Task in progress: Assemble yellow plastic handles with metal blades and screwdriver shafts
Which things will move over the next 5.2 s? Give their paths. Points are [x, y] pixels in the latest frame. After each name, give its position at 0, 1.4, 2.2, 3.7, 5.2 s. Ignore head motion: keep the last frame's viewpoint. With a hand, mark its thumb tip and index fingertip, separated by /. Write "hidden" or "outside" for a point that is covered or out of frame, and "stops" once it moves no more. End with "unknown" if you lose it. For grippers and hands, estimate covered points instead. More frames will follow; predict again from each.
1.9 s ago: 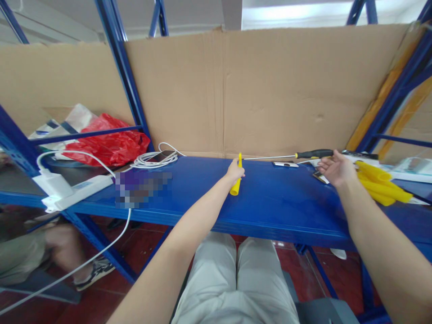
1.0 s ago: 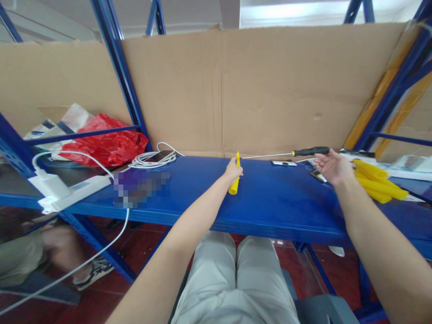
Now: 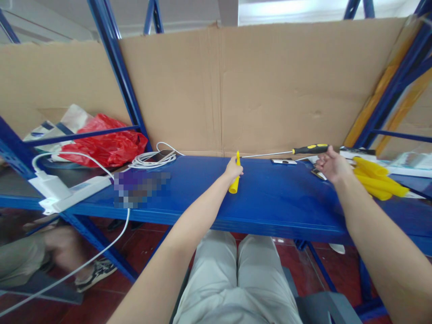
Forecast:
right hand: [325, 144]/[325, 151] [325, 152]/[325, 153] [324, 151]/[326, 153] [322, 149]/[324, 155] [318, 153]/[327, 160]

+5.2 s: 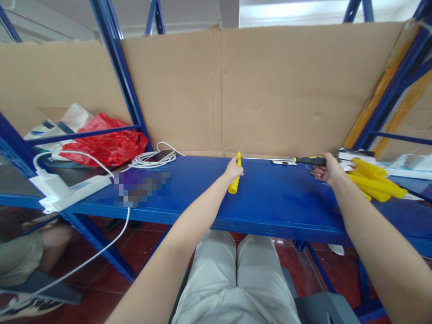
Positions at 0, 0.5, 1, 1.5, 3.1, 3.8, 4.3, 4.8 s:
black and yellow screwdriver: [295, 160] [296, 163] [296, 167] [293, 173] [284, 175] stops
yellow plastic scraper: [236, 176] [235, 174] [238, 174] [238, 173] [238, 174] [237, 173] [236, 169] [233, 162]
black and white card sleeve: [284, 163] [284, 163] [284, 163] [284, 163] [281, 165] [277, 156] [272, 155] [262, 149]
left hand: [241, 171]/[239, 158] [239, 169]/[237, 155] [241, 171]/[240, 159] [241, 170]/[236, 160] [242, 171]/[239, 163] [240, 175]/[240, 167] [240, 166]/[236, 160] [235, 160]/[231, 151]
right hand: [318, 154]/[326, 161] [319, 156]/[324, 159] [320, 159]/[321, 163] [316, 166]/[317, 178] [284, 167]/[289, 164] [280, 161]/[285, 158] [281, 158]/[278, 156] [271, 152]/[275, 152]

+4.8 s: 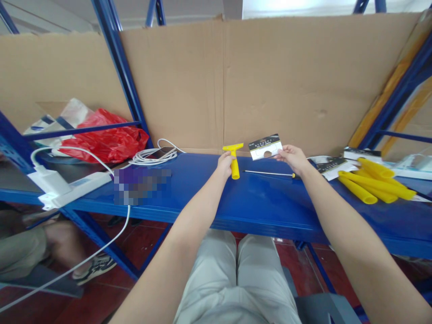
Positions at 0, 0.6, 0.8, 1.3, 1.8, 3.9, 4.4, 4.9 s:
yellow plastic scraper: [234, 160] [230, 160] [233, 158] [253, 163] [257, 172] [316, 163] [340, 166] [369, 169]
black and white card sleeve: [265, 147] [258, 152] [254, 155] [248, 155] [253, 152] [308, 142] [335, 148] [369, 155]
left hand: [236, 158]/[232, 149] [234, 154]/[229, 145] [234, 153]/[228, 144] [235, 144]/[245, 144] [243, 139]/[252, 144] [243, 162]/[236, 154] [243, 163]/[237, 156] [244, 166]/[247, 163]
right hand: [274, 150]/[278, 150] [267, 154]/[271, 154] [264, 156]/[268, 156] [257, 158]/[262, 157] [259, 154]/[267, 155] [301, 156]/[296, 148] unknown

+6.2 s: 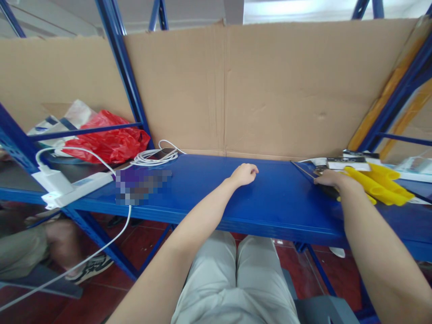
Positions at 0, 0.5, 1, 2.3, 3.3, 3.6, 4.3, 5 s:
yellow plastic scraper: hidden hidden [367, 177] [367, 177] [365, 176] [363, 176] [260, 147] [254, 168]
black and white card sleeve: [351, 166] [351, 166] [351, 166] [351, 166] [345, 164] [346, 163] [252, 142] [248, 152]
left hand: [252, 174]/[260, 175] [253, 173]/[260, 175] [234, 169]/[236, 160] [215, 165]/[209, 153] [239, 168]/[244, 164] [241, 168]/[247, 164] [250, 156]/[250, 148] [242, 151]/[248, 153]
right hand: [314, 179]/[315, 179] [318, 178]/[320, 180] [312, 171]/[315, 173] [310, 171]/[313, 174] [345, 168]/[360, 165] [347, 173]/[358, 167] [265, 154]/[261, 146] [253, 161]/[252, 154]

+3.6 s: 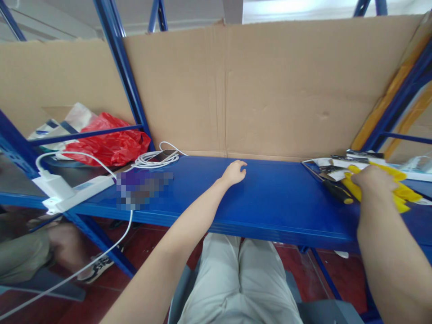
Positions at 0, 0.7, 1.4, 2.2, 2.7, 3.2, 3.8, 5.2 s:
yellow plastic scraper: [368, 177] [262, 149] [257, 170] [229, 160] [232, 171] [235, 175] stops
black and white card sleeve: [350, 164] [254, 144] [250, 154] [263, 156] [304, 158] [292, 162] stops
left hand: [243, 170]/[248, 166] [252, 157]/[252, 150] [244, 152]/[250, 155] [225, 155]/[219, 150] [233, 165]/[230, 158] [238, 168]/[230, 157] [241, 169]/[233, 159] [243, 167]/[245, 167]
right hand: [351, 174]/[363, 168] [267, 155]/[263, 147] [255, 162]/[254, 155] [270, 151]/[276, 157] [315, 160]/[319, 158] [300, 161]/[297, 158] [294, 165]/[293, 160] [312, 172]/[315, 166]

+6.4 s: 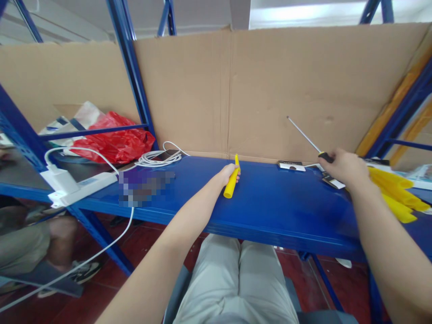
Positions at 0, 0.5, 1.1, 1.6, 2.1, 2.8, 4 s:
black and yellow screwdriver: [321, 154] [297, 160] [296, 166] [296, 167] [296, 167] [292, 171] [290, 173]
right hand: [319, 159]/[325, 161] [300, 162]/[299, 160] [299, 166]/[298, 164] [299, 167]/[297, 165] [298, 168]/[297, 165] [294, 173]/[299, 170] [300, 176]/[300, 172]

